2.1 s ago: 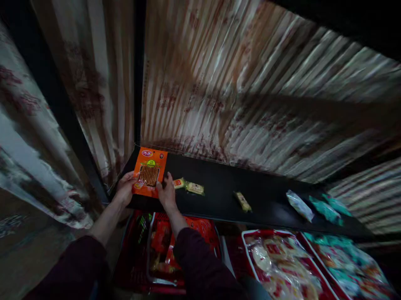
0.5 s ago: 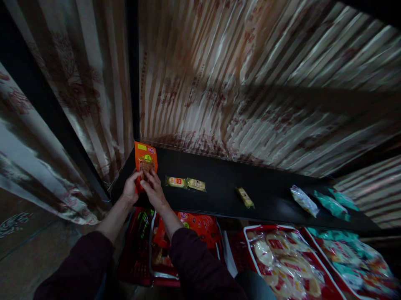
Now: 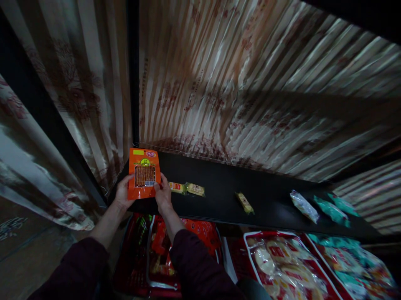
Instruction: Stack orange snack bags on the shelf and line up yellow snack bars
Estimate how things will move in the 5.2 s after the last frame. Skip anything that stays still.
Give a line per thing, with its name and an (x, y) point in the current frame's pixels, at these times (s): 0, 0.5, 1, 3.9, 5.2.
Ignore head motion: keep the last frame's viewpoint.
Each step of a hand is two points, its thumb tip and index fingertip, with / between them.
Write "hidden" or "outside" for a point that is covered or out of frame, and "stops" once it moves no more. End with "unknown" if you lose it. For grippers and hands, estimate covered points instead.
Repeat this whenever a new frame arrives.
orange snack bag: (144, 173) (144, 170) (146, 168) (149, 154) (148, 155)
left hand: (136, 175)/(142, 173) (129, 169)/(142, 168) (144, 174)/(145, 168) (139, 168)/(140, 163) (142, 173)/(143, 165)
right hand: (155, 182)/(159, 173) (151, 184)/(152, 172) (148, 173)/(145, 168) (152, 162)/(153, 160) (154, 166)/(152, 161)

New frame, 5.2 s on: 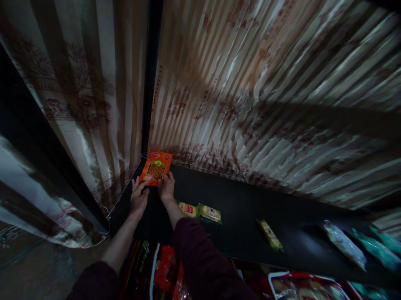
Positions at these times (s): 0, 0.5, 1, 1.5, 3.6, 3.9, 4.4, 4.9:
orange snack bag: hidden hidden outside outside outside outside (183, 252) (178, 246)
left hand: (148, 190)/(150, 181) (158, 198)/(162, 192) (171, 227)/(180, 216) (165, 243)/(172, 231) outside outside (177, 242)/(174, 234) (172, 228)/(171, 223)
right hand: (161, 181)/(160, 175) (168, 192)/(165, 185) (176, 230)/(173, 214) (177, 234)/(175, 218) unknown

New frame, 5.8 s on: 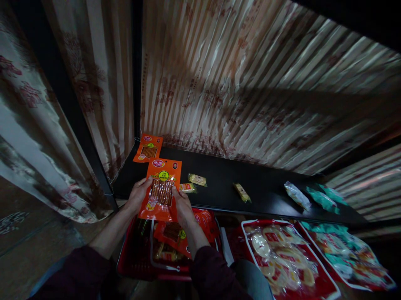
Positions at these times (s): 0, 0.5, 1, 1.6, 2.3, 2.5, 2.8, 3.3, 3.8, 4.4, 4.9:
orange snack bag: (161, 190) (160, 188) (165, 180) (167, 179) (168, 178) (169, 179) (166, 177) (162, 175) (163, 167) (150, 174) (158, 177)
left hand: (154, 177)/(156, 178) (153, 177)/(153, 178) (151, 181)/(151, 174) (157, 183)/(158, 175) (158, 181)/(159, 176) (158, 180)/(160, 176) (156, 180)/(156, 174) (151, 175)/(147, 170) (156, 173)/(157, 169) (145, 173)/(147, 170) (153, 175)/(155, 171)
right hand: (172, 185)/(168, 187) (170, 187)/(168, 186) (175, 181)/(173, 180) (174, 178)/(172, 177) (176, 177)/(173, 175) (176, 178)/(174, 175) (175, 177)/(172, 175) (171, 175)/(169, 173) (169, 168)/(165, 167) (159, 180)/(158, 172) (167, 178)/(168, 177)

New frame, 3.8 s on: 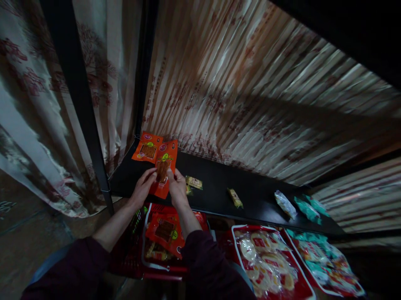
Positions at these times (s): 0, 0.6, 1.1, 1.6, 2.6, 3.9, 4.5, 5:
orange snack bag: (164, 168) (150, 173) (158, 178) (159, 173) hidden (158, 162) (154, 150) (151, 148)
left hand: (157, 173)/(158, 170) (145, 172)/(148, 170) (153, 175)/(155, 171) (154, 181)/(154, 169) (165, 183)/(170, 175) (146, 168)/(149, 164) (142, 164)/(147, 159) (141, 163)/(145, 159)
right hand: (170, 170)/(166, 168) (158, 181)/(158, 172) (166, 180)/(167, 178) (167, 178)/(168, 175) unknown

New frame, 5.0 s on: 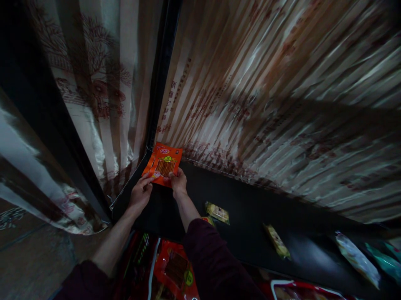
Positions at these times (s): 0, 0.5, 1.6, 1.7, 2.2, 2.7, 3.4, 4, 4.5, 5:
left hand: (151, 184)/(156, 179) (149, 183)/(154, 178) (151, 188)/(155, 182) (152, 189)/(155, 182) (152, 188)/(154, 179) (160, 199)/(165, 192) outside unknown

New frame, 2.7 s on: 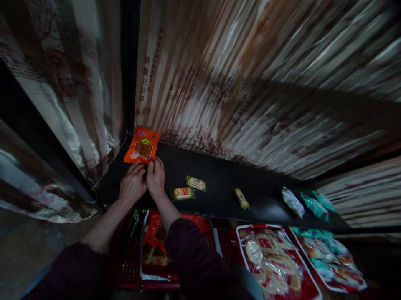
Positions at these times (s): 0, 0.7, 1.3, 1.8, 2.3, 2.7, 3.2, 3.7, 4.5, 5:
orange snack bag: (158, 233) (158, 233) (167, 236) (169, 236) (171, 237) (175, 240) (179, 239) (185, 246) (186, 264) (182, 269)
left hand: (143, 176)/(148, 170) (161, 261)/(169, 255) unknown
right hand: (151, 163)/(149, 158) (165, 239)/(164, 240) (179, 257)/(178, 257) unknown

